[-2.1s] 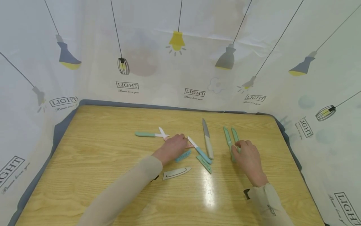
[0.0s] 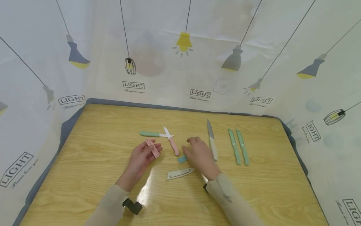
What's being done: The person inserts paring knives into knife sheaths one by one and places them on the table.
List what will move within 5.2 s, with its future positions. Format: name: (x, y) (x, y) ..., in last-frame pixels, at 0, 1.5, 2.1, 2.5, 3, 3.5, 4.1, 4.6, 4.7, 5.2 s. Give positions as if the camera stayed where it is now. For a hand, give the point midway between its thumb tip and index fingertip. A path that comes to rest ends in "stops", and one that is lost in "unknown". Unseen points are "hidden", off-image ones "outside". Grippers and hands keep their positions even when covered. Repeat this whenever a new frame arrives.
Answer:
pink knife sheath: (153, 149) (149, 151) (150, 151) (152, 150) (152, 149) (157, 147) (164, 144) (167, 143) stops
pink-handled paring knife: (171, 141) (170, 139) (174, 138) (180, 138) (182, 139) (188, 143) (190, 154) (189, 161) stops
left hand: (156, 142) (153, 144) (153, 144) (155, 144) (155, 142) (160, 140) (166, 137) (169, 137) stops
right hand: (186, 143) (174, 141) (177, 141) (183, 140) (185, 139) (190, 143) (190, 154) (190, 160) stops

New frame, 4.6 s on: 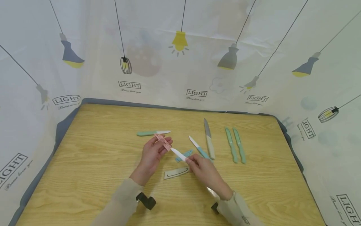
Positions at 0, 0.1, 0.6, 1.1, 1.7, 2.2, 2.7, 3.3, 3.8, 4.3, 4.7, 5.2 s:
pink knife sheath: (164, 142) (164, 142) (166, 141) (167, 142) (169, 144) (171, 144) (170, 144) (172, 145) (173, 146) stops
left hand: (166, 136) (166, 136) (169, 136) (170, 137) (171, 138) (172, 138) (173, 138) (174, 139) stops
right hand: (187, 159) (187, 159) (186, 160) (186, 160) (184, 159) (184, 158) (182, 157) stops

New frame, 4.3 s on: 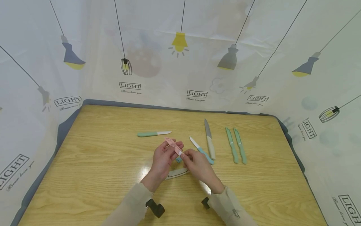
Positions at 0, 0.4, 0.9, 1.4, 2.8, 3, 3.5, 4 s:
pink knife sheath: (174, 146) (174, 146) (174, 148) (180, 146) (243, 135) stops
pink-handled paring knife: (182, 155) (183, 155) (183, 157) (189, 156) (247, 145) stops
left hand: (176, 141) (176, 141) (176, 141) (177, 142) (154, 141) (153, 141) (154, 141) (163, 142)
right hand: (182, 155) (182, 154) (182, 155) (189, 155) (244, 143) stops

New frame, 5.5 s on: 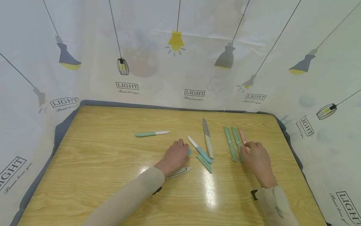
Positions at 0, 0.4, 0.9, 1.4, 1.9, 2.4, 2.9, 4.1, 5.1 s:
blue knife sheath: (188, 153) (189, 152) (187, 152) (177, 146) (168, 145) (163, 148) stops
left hand: (188, 151) (187, 150) (185, 152) (178, 144) (172, 142) (166, 141) (164, 142) stops
right hand: (241, 144) (241, 145) (239, 144) (233, 143) (225, 144) (212, 144) (201, 145) (199, 148) (198, 146)

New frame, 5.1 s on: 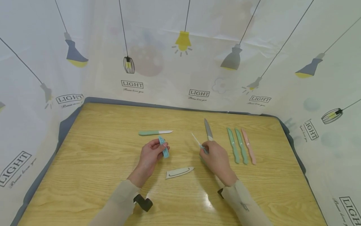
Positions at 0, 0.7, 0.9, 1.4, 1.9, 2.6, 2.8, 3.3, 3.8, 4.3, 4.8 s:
blue knife sheath: (164, 148) (164, 144) (165, 143) (166, 142) (166, 142) (168, 142) (168, 142) (170, 142) (172, 143) (174, 144) (175, 144)
blue-handled paring knife: (203, 148) (201, 153) (199, 154) (195, 157) (193, 158) (191, 159) (191, 159) (190, 159) stops
left hand: (167, 141) (166, 138) (167, 137) (168, 136) (167, 136) (169, 136) (170, 136) (171, 136) (173, 137) (175, 138) (177, 138)
right hand: (201, 146) (200, 150) (198, 152) (194, 155) (192, 157) (190, 158) stops

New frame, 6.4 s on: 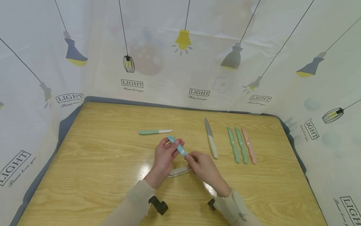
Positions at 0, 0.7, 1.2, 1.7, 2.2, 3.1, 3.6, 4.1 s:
blue knife sheath: (177, 146) (175, 146) (181, 146) (217, 139) (248, 136) (253, 137) stops
blue-handled paring knife: (187, 156) (185, 155) (188, 158) (223, 151) (253, 148) (257, 147) stops
left hand: (177, 138) (177, 140) (184, 142) (167, 139) (157, 138) (155, 140) (174, 149) (184, 164)
right hand: (186, 157) (186, 157) (190, 158) (220, 151) (248, 145) (254, 147) (254, 146) (251, 145)

